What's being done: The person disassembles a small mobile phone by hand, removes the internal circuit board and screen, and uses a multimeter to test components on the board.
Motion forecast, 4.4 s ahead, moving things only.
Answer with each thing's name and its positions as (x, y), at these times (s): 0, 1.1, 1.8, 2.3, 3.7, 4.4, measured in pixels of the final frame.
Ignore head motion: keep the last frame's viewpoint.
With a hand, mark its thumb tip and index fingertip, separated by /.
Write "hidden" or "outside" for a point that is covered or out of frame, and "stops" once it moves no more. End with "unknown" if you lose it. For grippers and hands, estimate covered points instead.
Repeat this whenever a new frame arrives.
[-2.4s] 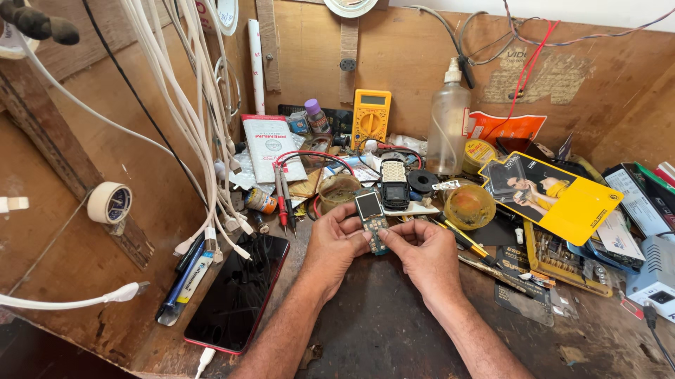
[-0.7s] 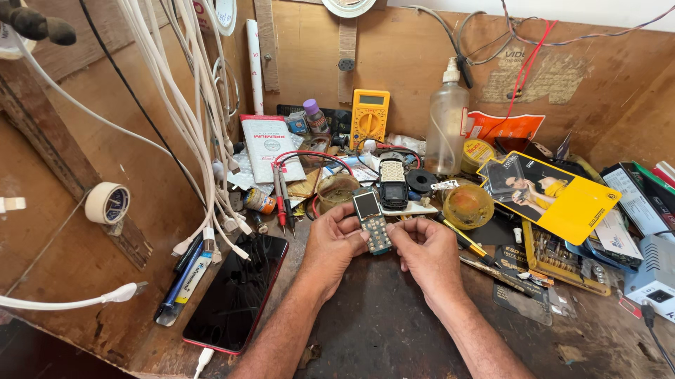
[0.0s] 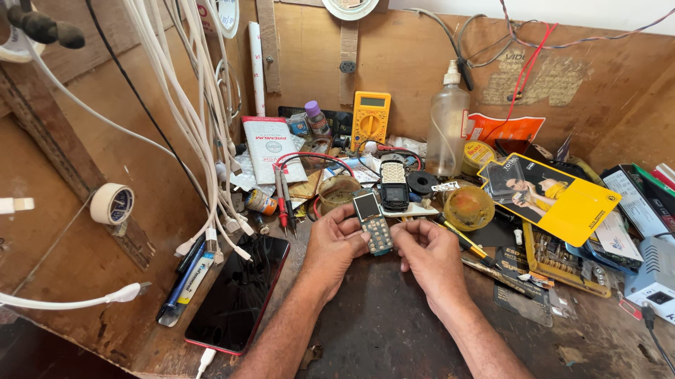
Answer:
clear keypad dome sheet: (378, 234) (377, 236) (375, 234) (392, 225) (383, 227) (375, 220)
left hand: (369, 235)/(369, 206) (369, 235)/(369, 206) (369, 233)/(368, 206) (362, 224)/(362, 209) (374, 221)/(359, 203) (356, 212)/(348, 199)
right hand: (394, 229)/(392, 235) (383, 239)/(388, 239) (388, 235)/(388, 237) (403, 225)/(401, 228) (389, 238)/(391, 228) (412, 226)/(420, 216)

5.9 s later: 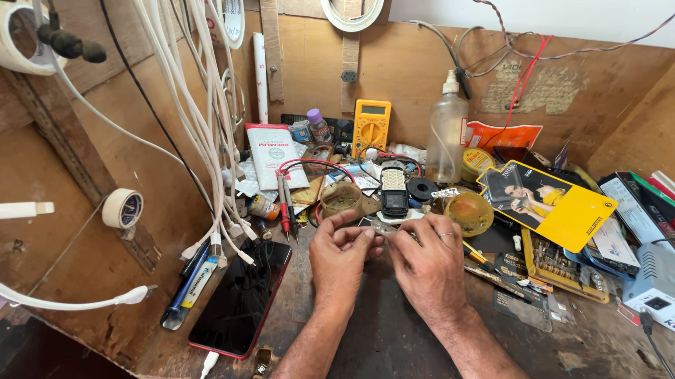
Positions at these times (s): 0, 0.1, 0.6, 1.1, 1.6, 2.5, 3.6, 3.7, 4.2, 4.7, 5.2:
left hand: (368, 231)/(355, 213) (367, 231)/(353, 213) (375, 233)/(360, 211) (381, 237)/(362, 212) (381, 239)/(362, 213) (383, 241)/(361, 213) (383, 241)/(363, 213) (383, 241)/(363, 213) (380, 239)/(362, 215) (374, 233)/(353, 213) (372, 231)/(351, 212)
right hand: (391, 243)/(393, 237) (391, 245)/(392, 237) (399, 235)/(402, 231) (394, 239)/(399, 237) (396, 240)/(400, 241) (396, 239)/(402, 240) (395, 242)/(399, 239) (394, 242)/(399, 239) (392, 242)/(404, 240) (408, 230)/(417, 227) (394, 245)/(405, 237)

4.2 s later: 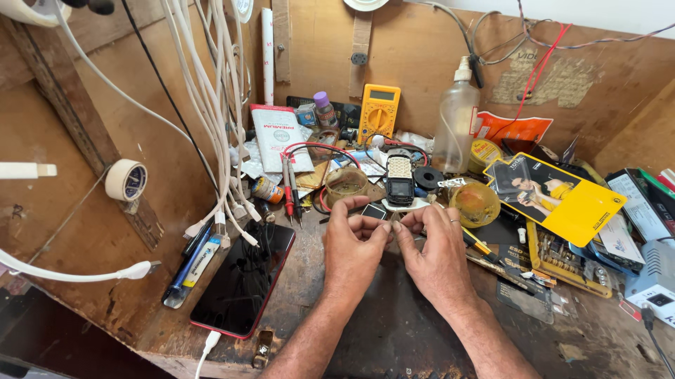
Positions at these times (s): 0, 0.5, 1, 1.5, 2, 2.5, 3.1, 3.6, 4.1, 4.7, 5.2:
clear keypad dome sheet: (392, 221) (397, 215) (392, 213) (391, 210) (390, 215) (396, 209) (400, 223) (399, 227) (400, 228) (417, 213) (417, 216)
left hand: (385, 224)/(366, 200) (379, 218)/(358, 198) (377, 216)/(356, 197) (380, 216)/(357, 197) (381, 217)/(359, 196) (384, 212)/(370, 198) (385, 216)/(369, 197) (389, 222)/(372, 198) (385, 220)/(368, 198) (354, 212)/(349, 206) (363, 240)/(351, 225)
right hand: (396, 228)/(409, 226) (414, 217)/(423, 214) (400, 231)/(412, 223) (399, 232)/(405, 223) (402, 232)/(405, 224) (409, 222)/(406, 223) (420, 215)/(412, 218) (411, 220)/(407, 222) (417, 218)/(408, 221) (429, 213)/(424, 213) (427, 215)/(423, 218)

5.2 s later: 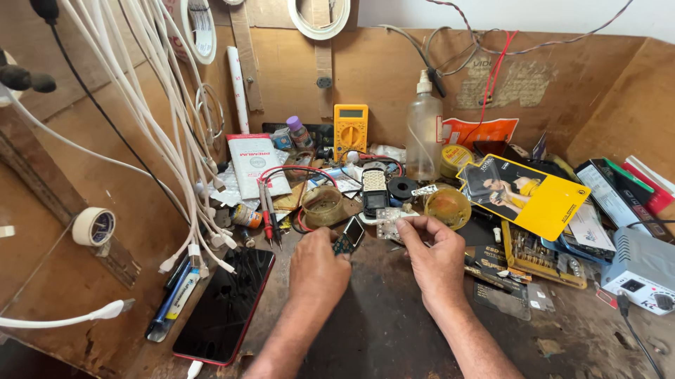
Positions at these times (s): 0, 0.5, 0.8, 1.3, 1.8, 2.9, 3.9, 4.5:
phone circuit board with screen: (347, 239) (347, 223) (344, 221) (345, 225) stops
clear keypad dome sheet: (392, 224) (380, 229) (365, 234) (363, 237) stops
left hand: (344, 253)/(332, 239) (352, 243)/(348, 213) (348, 244)/(351, 212) (354, 240)/(353, 214) (356, 238)/(357, 217) stops
right hand: (401, 223)/(398, 226) (391, 226)/(388, 225) (380, 231)/(378, 230) (374, 232)/(374, 234) stops

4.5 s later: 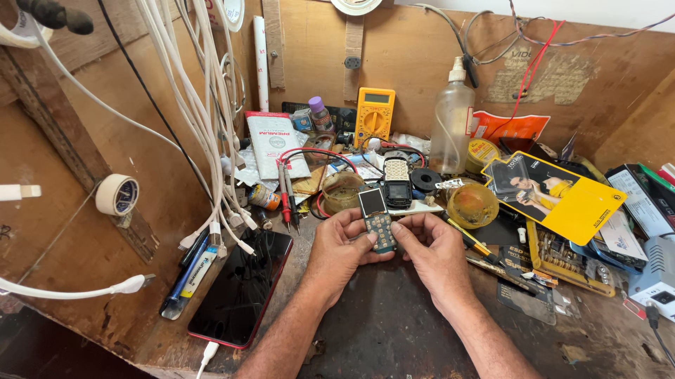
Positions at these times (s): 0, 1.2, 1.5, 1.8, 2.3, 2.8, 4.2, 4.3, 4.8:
right hand: (395, 227)/(395, 229) (396, 226)/(392, 229) (395, 225)/(394, 230) (396, 225)/(394, 232) (395, 226)/(394, 232) (394, 228)/(393, 231) (398, 224)/(396, 230) (408, 220)/(398, 224) (393, 229)/(392, 231)

